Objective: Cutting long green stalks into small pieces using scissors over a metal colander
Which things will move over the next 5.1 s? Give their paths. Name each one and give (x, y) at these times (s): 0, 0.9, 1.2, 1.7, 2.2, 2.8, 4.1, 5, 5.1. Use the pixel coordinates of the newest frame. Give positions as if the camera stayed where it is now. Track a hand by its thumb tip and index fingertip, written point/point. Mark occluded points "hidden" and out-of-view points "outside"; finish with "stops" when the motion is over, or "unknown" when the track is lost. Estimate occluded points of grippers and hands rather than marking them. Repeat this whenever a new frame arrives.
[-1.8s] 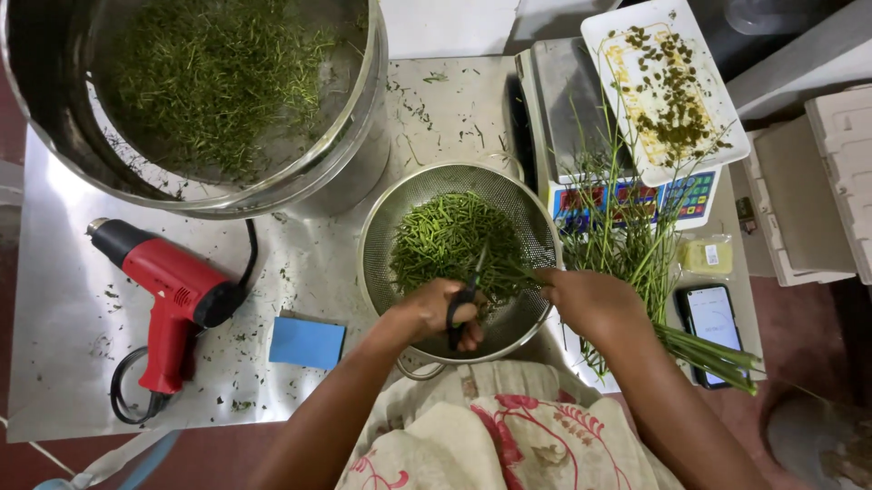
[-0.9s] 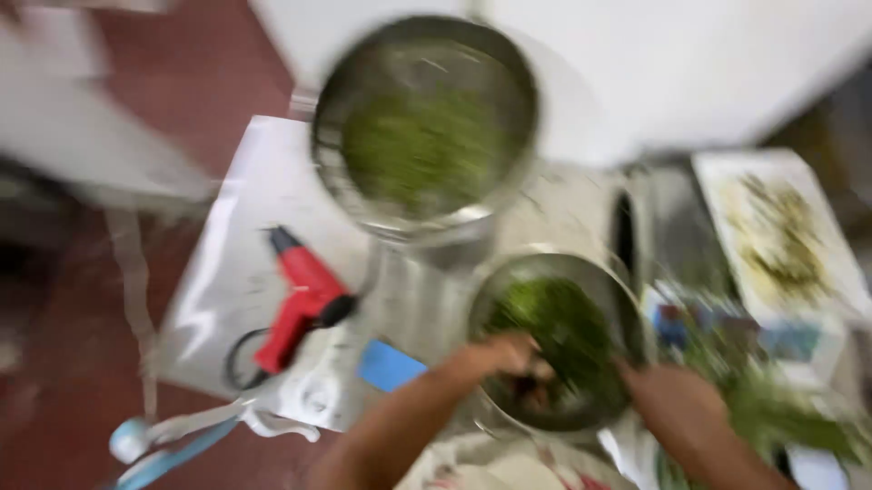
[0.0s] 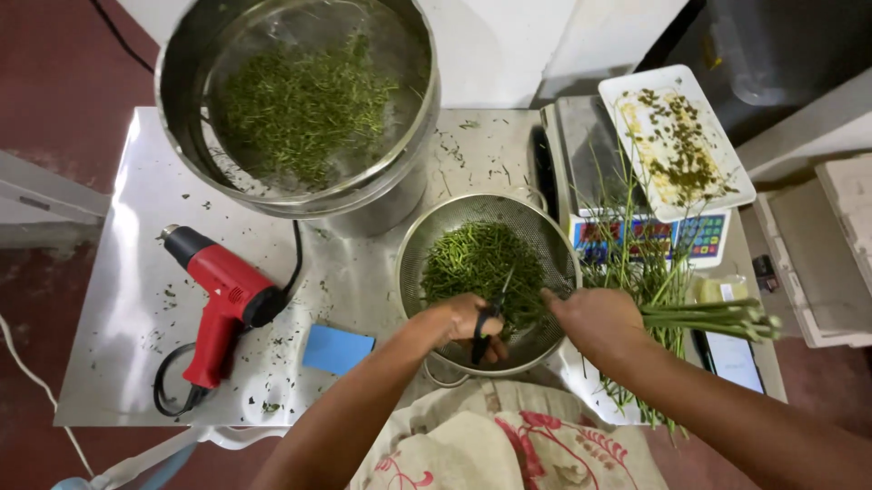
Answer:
black and green scissors: (492, 312) (490, 312) (498, 318) (494, 313) (464, 314) (490, 320) (495, 323) (489, 312) (487, 311)
bundle of green stalks: (640, 314) (648, 300) (634, 310) (631, 299) (624, 307) (630, 330) (593, 319) (574, 308) (574, 309)
left hand: (509, 338)/(505, 338) (504, 347)/(507, 338) (531, 360)/(519, 356) (506, 330)/(505, 342) (468, 340)/(479, 323) (488, 371)/(502, 325) (500, 339)/(526, 338) (488, 328)/(519, 333) (489, 325)/(509, 331)
right hand: (585, 324)/(550, 300) (594, 302)/(565, 286) (574, 305)/(543, 289) (566, 298)/(552, 299) (585, 294)/(568, 271) (623, 279)/(590, 285) (578, 286)/(551, 277) (548, 293)/(529, 280) (548, 295)/(532, 283)

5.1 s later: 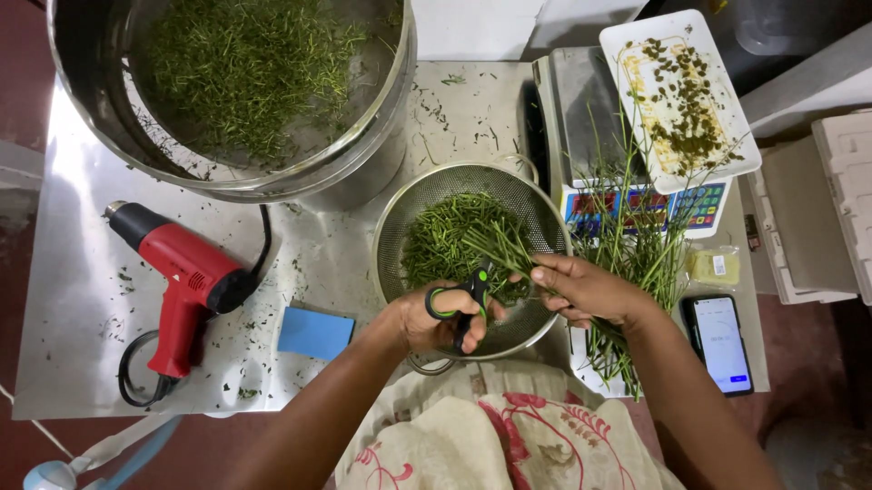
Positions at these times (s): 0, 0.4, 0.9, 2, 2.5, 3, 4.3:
black and green scissors: (474, 293) (457, 299) (478, 301) (464, 298) (471, 287) (454, 285) (478, 296)
bundle of green stalks: (565, 289) (575, 297) (582, 310) (602, 305) (607, 308) (620, 307) (617, 325)
left hand: (476, 308)/(498, 314) (468, 325)/(482, 308) (491, 332)/(490, 283) (478, 309)/(478, 310) (479, 306)/(480, 306) (478, 333)/(483, 299) (490, 315)/(497, 316)
right hand: (539, 275)/(522, 260) (552, 270)/(533, 260) (562, 296)/(537, 285) (538, 278)/(529, 275) (539, 281)/(535, 272) (579, 263)/(570, 257) (548, 292)/(544, 293)

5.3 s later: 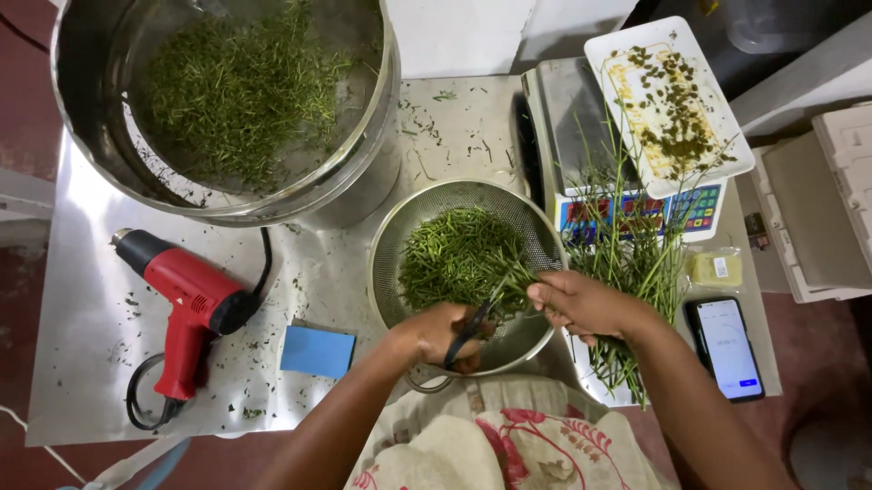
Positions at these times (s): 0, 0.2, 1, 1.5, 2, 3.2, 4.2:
black and green scissors: (481, 313) (473, 311) (474, 296) (480, 298) (485, 299) stops
bundle of green stalks: (586, 308) (598, 302) (582, 293) (606, 276) (610, 277) (614, 267) (612, 262)
left hand: (480, 350)/(488, 339) (479, 336)/(487, 333) (490, 320)/(493, 289) (493, 315)/(492, 322) (498, 318)/(500, 316) (502, 320)/(511, 314) (499, 314)/(504, 315)
right hand: (535, 284)/(537, 306) (531, 275)/(528, 289) (527, 271)/(511, 267) (536, 266)/(538, 269) (527, 262)/(532, 279) (534, 267)/(541, 283) (520, 276)/(523, 277)

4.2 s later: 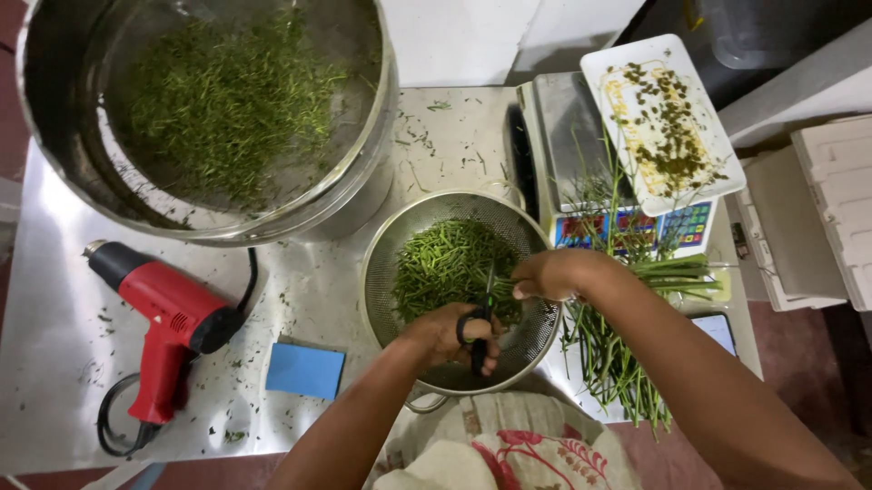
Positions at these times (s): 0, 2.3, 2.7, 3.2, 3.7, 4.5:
black and green scissors: (484, 314) (402, 331) (426, 329) (474, 319) (475, 309) (464, 309)
bundle of green stalks: (609, 280) (543, 164) (558, 315) (566, 316) (568, 311) (556, 301)
left hand: (495, 332)/(499, 332) (422, 323)/(423, 315) (441, 364)/(448, 328) (478, 362)/(477, 338) (476, 339)/(483, 322) (473, 326)/(474, 325)
right hand: (516, 293)/(519, 293) (485, 151)/(502, 162) (495, 306)/(516, 274) (523, 290)/(517, 299) (514, 284)/(507, 288) (493, 278)/(499, 296)

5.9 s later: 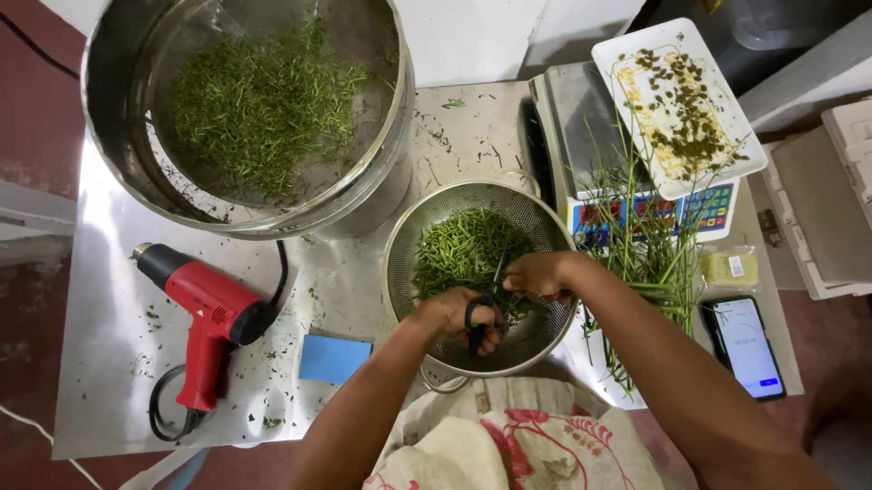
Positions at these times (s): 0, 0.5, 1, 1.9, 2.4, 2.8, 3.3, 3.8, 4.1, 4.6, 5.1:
black and green scissors: (485, 299) (485, 297) (470, 268) (465, 240) (463, 278) (489, 309) (489, 300) (484, 289) stops
bundle of green stalks: (586, 286) (586, 293) (556, 322) (541, 339) (566, 301) (565, 312) (576, 300) (572, 290) (565, 274) stops
left hand: (497, 318)/(503, 318) (495, 317)/(501, 315) (516, 314)/(499, 276) (507, 278)/(489, 254) (489, 303)/(479, 270) (502, 340)/(499, 302) (495, 335)/(490, 316) (499, 324)/(501, 304) (494, 315)/(495, 314) stops
right hand: (507, 279)/(518, 294) (503, 293)/(510, 298) (538, 231)/(502, 254) (499, 269)/(506, 260) (537, 277)/(529, 270) (530, 297)/(521, 293) (519, 268)/(524, 294) (502, 267)/(513, 294) (497, 259)/(515, 282) stops

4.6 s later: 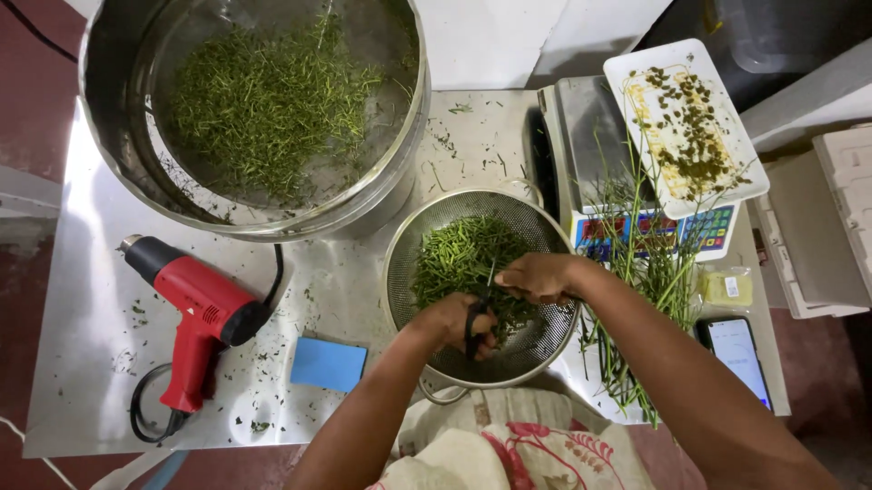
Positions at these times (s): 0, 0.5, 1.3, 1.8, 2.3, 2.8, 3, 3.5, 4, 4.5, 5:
bundle of green stalks: (565, 290) (562, 295) (556, 298) (568, 310) (560, 310) (568, 308) (568, 310) (559, 299) (555, 298) (545, 306) (565, 330)
left hand: (494, 327)/(496, 323) (492, 326)/(498, 323) (493, 321)/(496, 322) (487, 358)/(494, 313) (485, 352)/(482, 300) (491, 341)/(488, 320) (492, 341)/(494, 323) (500, 333)/(500, 335) (498, 330)/(499, 327) stops
right hand: (501, 272)/(516, 293) (499, 278)/(514, 293) (498, 288)/(519, 301) (528, 292)/(516, 297) (514, 296)/(511, 302) (509, 284)/(514, 296) (512, 288)/(516, 301) (507, 292)/(514, 304) (502, 288)/(513, 298) (502, 301)/(512, 305) (515, 304)/(515, 307)

